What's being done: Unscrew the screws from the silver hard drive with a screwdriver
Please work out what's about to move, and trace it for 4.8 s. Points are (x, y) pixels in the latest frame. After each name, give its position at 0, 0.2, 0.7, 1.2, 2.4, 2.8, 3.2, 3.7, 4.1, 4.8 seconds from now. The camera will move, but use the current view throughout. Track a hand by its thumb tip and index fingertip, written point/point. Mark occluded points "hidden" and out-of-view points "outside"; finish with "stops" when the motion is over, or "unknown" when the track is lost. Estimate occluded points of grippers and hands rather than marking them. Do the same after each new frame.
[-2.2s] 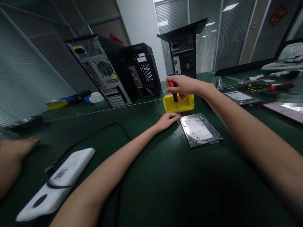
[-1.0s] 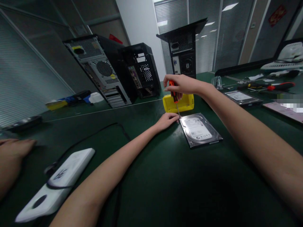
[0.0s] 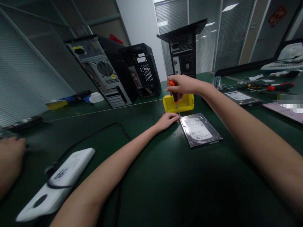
right hand: (167, 92)/(169, 90) (167, 92)/(168, 89) (169, 86)/(166, 89) (167, 90)/(170, 91) (168, 90)/(169, 91) (172, 82)/(172, 90) (167, 88)/(170, 91) (165, 89)/(167, 91) (168, 86)/(168, 89) (168, 89)/(171, 90)

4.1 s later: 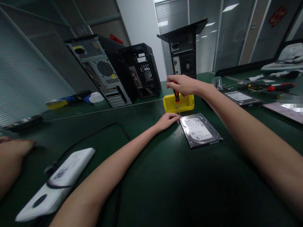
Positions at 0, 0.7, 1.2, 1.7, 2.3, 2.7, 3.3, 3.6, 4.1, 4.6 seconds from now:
right hand: (168, 86)/(168, 89) (168, 89)/(171, 90) (171, 86)/(171, 91) (171, 82)/(174, 91) (169, 88)/(167, 88) (172, 83)/(168, 87) (170, 91)/(173, 93) (169, 90)/(173, 91) (168, 89)/(174, 94) (169, 86)/(169, 91)

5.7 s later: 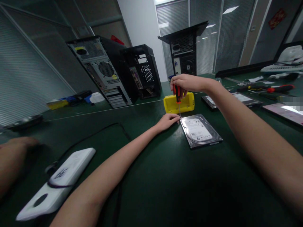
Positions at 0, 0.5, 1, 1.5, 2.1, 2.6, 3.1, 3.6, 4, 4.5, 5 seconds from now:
right hand: (173, 84)/(172, 91) (170, 87)/(172, 89) (167, 87)/(174, 92) (168, 87)/(168, 84) (169, 89)/(172, 86) (172, 84)/(168, 88) (169, 89)/(169, 83) (169, 91)/(171, 85) (168, 90)/(170, 89) (166, 86)/(165, 90) (167, 88)/(168, 88)

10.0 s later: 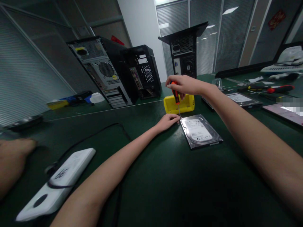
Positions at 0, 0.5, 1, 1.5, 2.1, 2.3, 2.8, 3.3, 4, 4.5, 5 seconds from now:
right hand: (169, 88)/(167, 88) (168, 89)/(171, 93) (168, 90)/(166, 88) (172, 84)/(166, 87) (167, 90)/(172, 92) (169, 84)/(171, 91) (167, 83)/(167, 89) (168, 81)/(171, 88) (167, 87)/(172, 88) (171, 81)/(174, 88) (173, 89)/(171, 88)

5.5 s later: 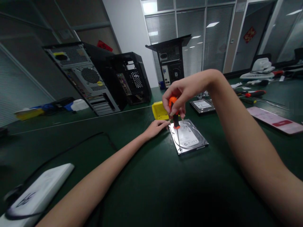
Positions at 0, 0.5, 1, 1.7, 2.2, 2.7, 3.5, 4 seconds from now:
orange and black screwdriver: (176, 120) (175, 118) (176, 118) (176, 106) (185, 99) (185, 101) hidden hidden
left hand: (169, 123)/(170, 128) (170, 125)/(172, 125) (170, 124)/(172, 126) (170, 124)/(171, 125) (165, 116)/(166, 117) (170, 111)/(169, 113) (158, 115)/(150, 109) (158, 116)/(154, 114)
right hand: (172, 112)/(168, 113) (172, 114)/(166, 115) (170, 112)/(166, 114) (175, 101)/(169, 100) (183, 97)/(181, 98) (183, 98)/(181, 100) (178, 109)/(176, 106) (178, 109)/(174, 105)

